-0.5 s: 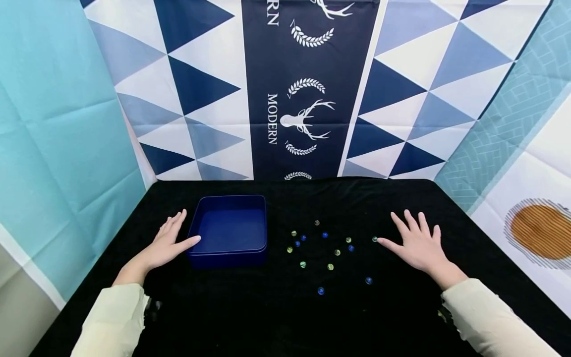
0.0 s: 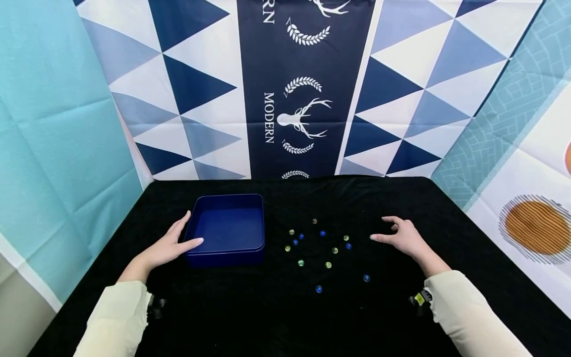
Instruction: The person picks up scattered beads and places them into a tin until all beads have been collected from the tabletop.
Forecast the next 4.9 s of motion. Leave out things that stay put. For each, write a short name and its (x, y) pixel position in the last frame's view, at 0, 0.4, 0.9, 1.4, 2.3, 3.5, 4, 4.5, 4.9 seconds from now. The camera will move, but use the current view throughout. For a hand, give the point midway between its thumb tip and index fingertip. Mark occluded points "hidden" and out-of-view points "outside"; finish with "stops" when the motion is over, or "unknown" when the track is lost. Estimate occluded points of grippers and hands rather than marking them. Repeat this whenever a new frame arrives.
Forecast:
green glass bead: (372, 237) (372, 237) (372, 237) (373, 236) (368, 226) (340, 216) (328, 212) (316, 209) (308, 207)
right hand: (387, 227) (382, 234) (381, 237) (381, 238) (379, 227) (349, 217) (337, 214) (326, 210) (318, 208)

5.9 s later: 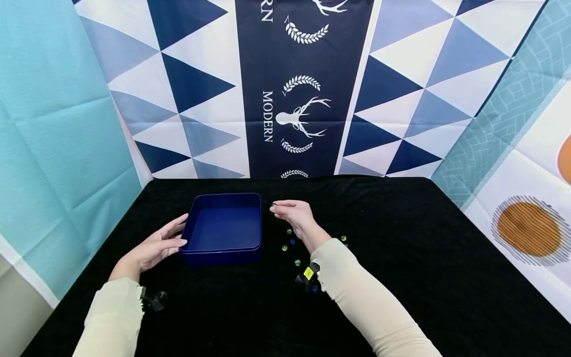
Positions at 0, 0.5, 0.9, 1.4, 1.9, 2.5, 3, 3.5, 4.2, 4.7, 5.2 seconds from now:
green glass bead: (273, 206) (253, 203) (240, 204) (232, 207) (215, 242) stops
right hand: (282, 206) (261, 206) (246, 206) (239, 208) (242, 209) (253, 212) (266, 218) (283, 223) (308, 230) (313, 238) (326, 245)

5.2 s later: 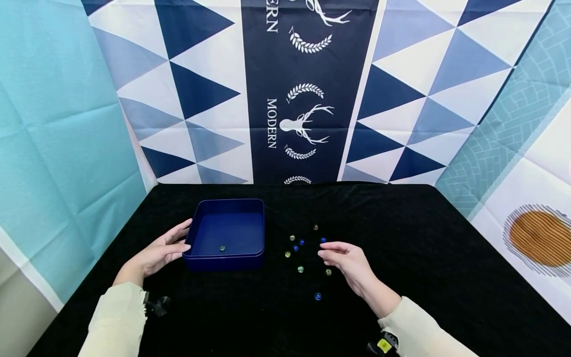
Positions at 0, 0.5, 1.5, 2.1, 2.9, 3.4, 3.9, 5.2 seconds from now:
blue glass bead: (366, 286) (366, 286) (366, 286) (368, 287) (353, 264) (339, 254) (323, 247) (285, 230)
right hand: (329, 250) (346, 256) (372, 271) (375, 289) (361, 265) (348, 255) (331, 247) (294, 230)

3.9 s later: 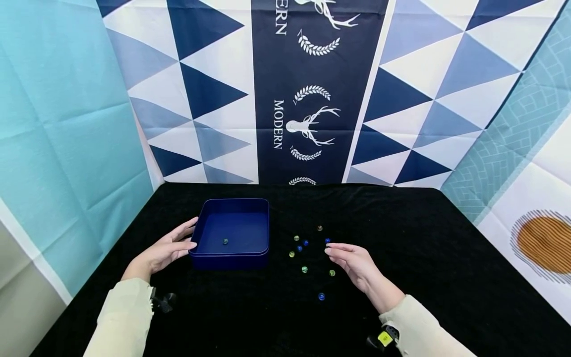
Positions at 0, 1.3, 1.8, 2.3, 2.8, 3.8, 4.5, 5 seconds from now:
blue glass bead: (327, 248) (290, 230) (277, 224) (264, 220) (249, 215) (236, 206) (220, 251) (220, 251)
right hand: (336, 248) (299, 231) (285, 225) (273, 221) (258, 215) (246, 206) (257, 209) (271, 219)

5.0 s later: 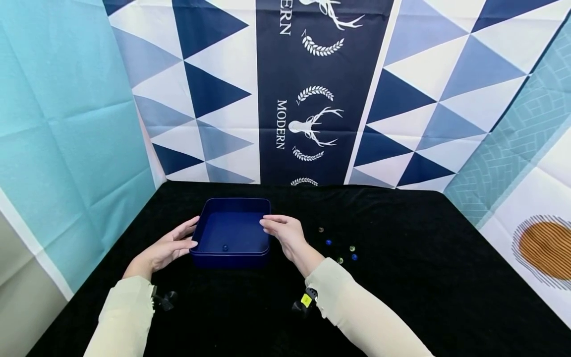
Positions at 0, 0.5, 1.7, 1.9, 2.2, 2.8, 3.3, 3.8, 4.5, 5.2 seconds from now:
blue glass bead: (354, 258) (354, 258) (354, 258) (354, 258) (354, 258) (354, 258) (354, 258) (353, 257) (349, 246) (337, 239)
right hand: (272, 219) (282, 229) (326, 240) (332, 242) (339, 246) (357, 251) (368, 256) (362, 258) (360, 247) (346, 239)

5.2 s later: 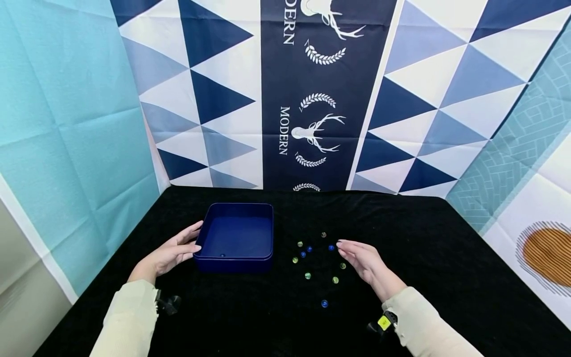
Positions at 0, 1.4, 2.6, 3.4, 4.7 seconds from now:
blue glass bead: (339, 243) (312, 231) (277, 225) (255, 221) (228, 247)
right hand: (349, 243) (320, 232) (286, 226) (262, 222) (254, 217)

